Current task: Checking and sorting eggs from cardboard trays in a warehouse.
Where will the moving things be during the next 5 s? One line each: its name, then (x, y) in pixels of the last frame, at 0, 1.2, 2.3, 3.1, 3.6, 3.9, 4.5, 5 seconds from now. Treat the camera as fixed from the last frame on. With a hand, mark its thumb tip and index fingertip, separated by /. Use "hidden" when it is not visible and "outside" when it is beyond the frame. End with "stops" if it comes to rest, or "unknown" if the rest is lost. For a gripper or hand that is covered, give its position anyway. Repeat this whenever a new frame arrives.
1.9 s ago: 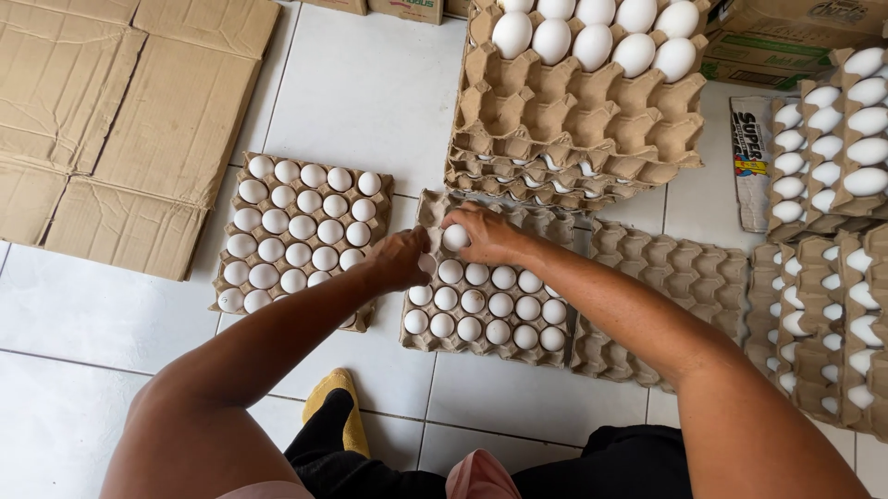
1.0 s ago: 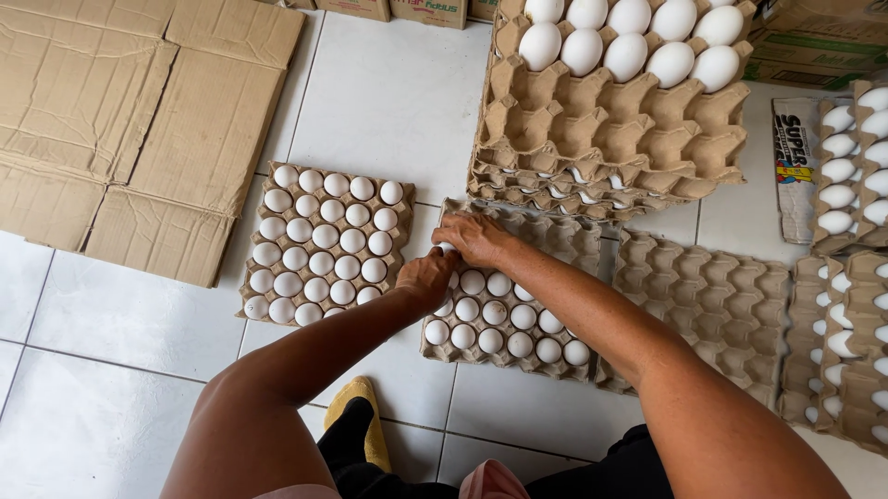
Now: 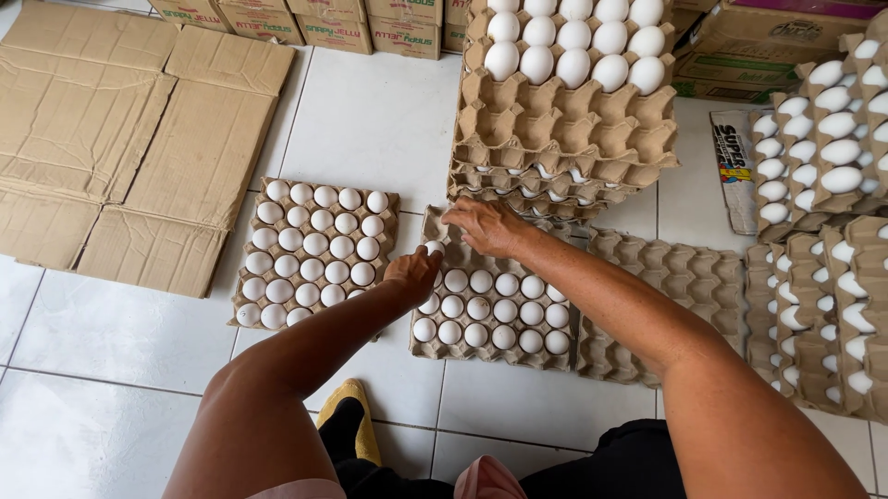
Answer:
white egg: (502, 60) (506, 67) (518, 65) (463, 234) (453, 255) (463, 238) hidden hidden
white egg: (537, 64) (538, 70) (560, 75) (539, 244) (511, 273) (521, 254) (492, 248) (487, 250)
left hand: (427, 276)/(432, 263) (502, 93)/(510, 28) (512, 79)/(514, 22) (440, 235)/(474, 208) (437, 263)/(471, 246) (456, 252)/(474, 230) (464, 255)/(477, 232) (462, 253)/(475, 238)
right hand: (465, 240)/(445, 219) (550, 93)/(545, 39) (547, 91)/(550, 37) (530, 257)/(534, 218) (511, 285)/(502, 247) (513, 265)/(518, 236) (492, 259)/(499, 233) (486, 262)/(495, 243)

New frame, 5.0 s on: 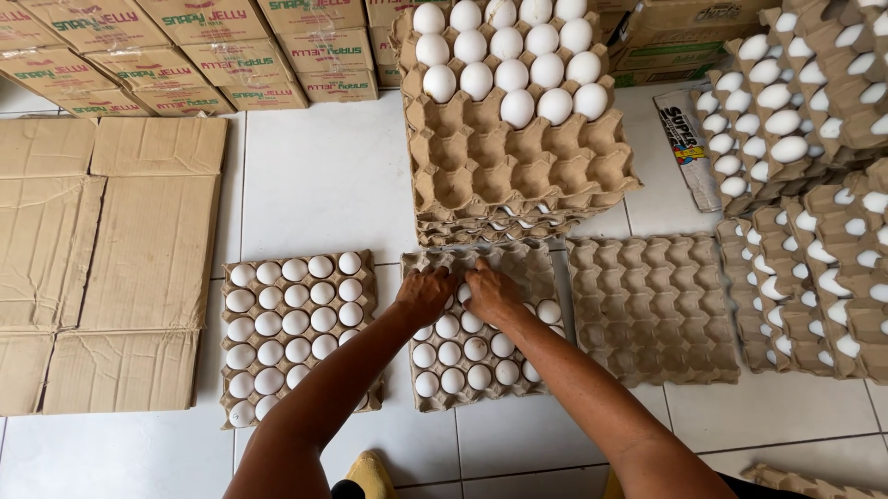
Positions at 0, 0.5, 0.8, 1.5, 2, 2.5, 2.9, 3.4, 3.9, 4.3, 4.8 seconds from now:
white egg: (465, 292) (453, 297) (457, 299) (468, 312) stops
white egg: (518, 108) (518, 108) (518, 108) (518, 108) (518, 108) (518, 108) (507, 107) (516, 146) (528, 194) (547, 338) (567, 392)
white egg: (555, 105) (555, 105) (555, 105) (555, 105) (555, 105) (555, 105) (533, 102) (515, 140) (581, 163) (630, 323) (638, 382)
left hand: (441, 302)/(451, 283) (430, 303)/(444, 285) (435, 302)/(446, 273) (510, 299)/(516, 255) (558, 237)/(552, 192) (506, 181)/(503, 122) (517, 141)/(505, 118) (508, 177)/(504, 124) (537, 217)/(505, 178) (559, 363)/(545, 311) (573, 435)/(581, 372)
right hand: (467, 307)/(471, 286) (466, 304)/(470, 289) (463, 316)/(462, 287) (627, 198)/(614, 139) (642, 148)/(644, 91) (567, 166)/(570, 118) (544, 157)/(534, 142) (547, 145)/(537, 131) (574, 187)/(573, 144) (639, 334)/(587, 307) (663, 407)/(604, 385)

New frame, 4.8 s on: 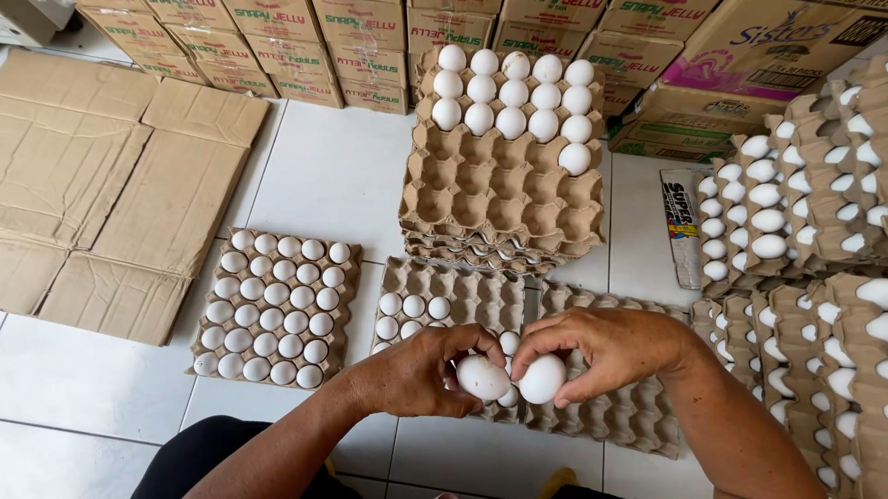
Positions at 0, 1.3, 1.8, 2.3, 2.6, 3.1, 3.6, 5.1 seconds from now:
white egg: (483, 377) hidden hidden hidden hidden (463, 309) stops
white egg: (541, 378) (463, 306) (465, 306) (466, 308) (464, 311) (487, 312) stops
white egg: (574, 158) (574, 158) (574, 158) (574, 158) (574, 158) (574, 158) (562, 146) (512, 251)
left hand: (478, 414)/(501, 364) (446, 302)/(453, 292) (444, 302)/(453, 292) (444, 304)/(452, 296) (442, 310)/(454, 299) (491, 289)/(499, 275) (471, 282)/(479, 260) (503, 274)/(482, 225)
right hand: (561, 408)/(516, 379) (470, 318)/(472, 297) (476, 313)/(471, 284) (474, 317)/(473, 297) (481, 322)/(476, 298) (542, 245)/(530, 230) (561, 173)/(566, 128) (509, 270)/(505, 229)

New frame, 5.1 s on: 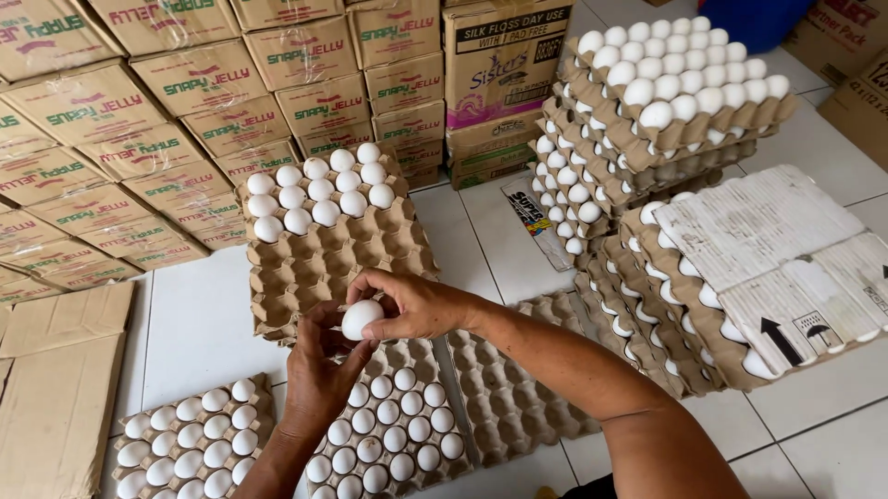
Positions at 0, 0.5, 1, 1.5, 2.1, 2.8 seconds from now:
white egg: (362, 320) (356, 331) (370, 339) (392, 394) (431, 366) (429, 362)
left hand: (373, 341)/(336, 308) (367, 352)/(338, 320) (374, 364)/(344, 327) (386, 423)/(372, 390) (356, 432)/(358, 401) (366, 448)/(371, 396)
right hand: (364, 338)/(352, 303) (360, 351)/(349, 312) (380, 367)/(355, 322) (408, 428)/(374, 391) (438, 381)/(422, 359) (436, 367)/(425, 343)

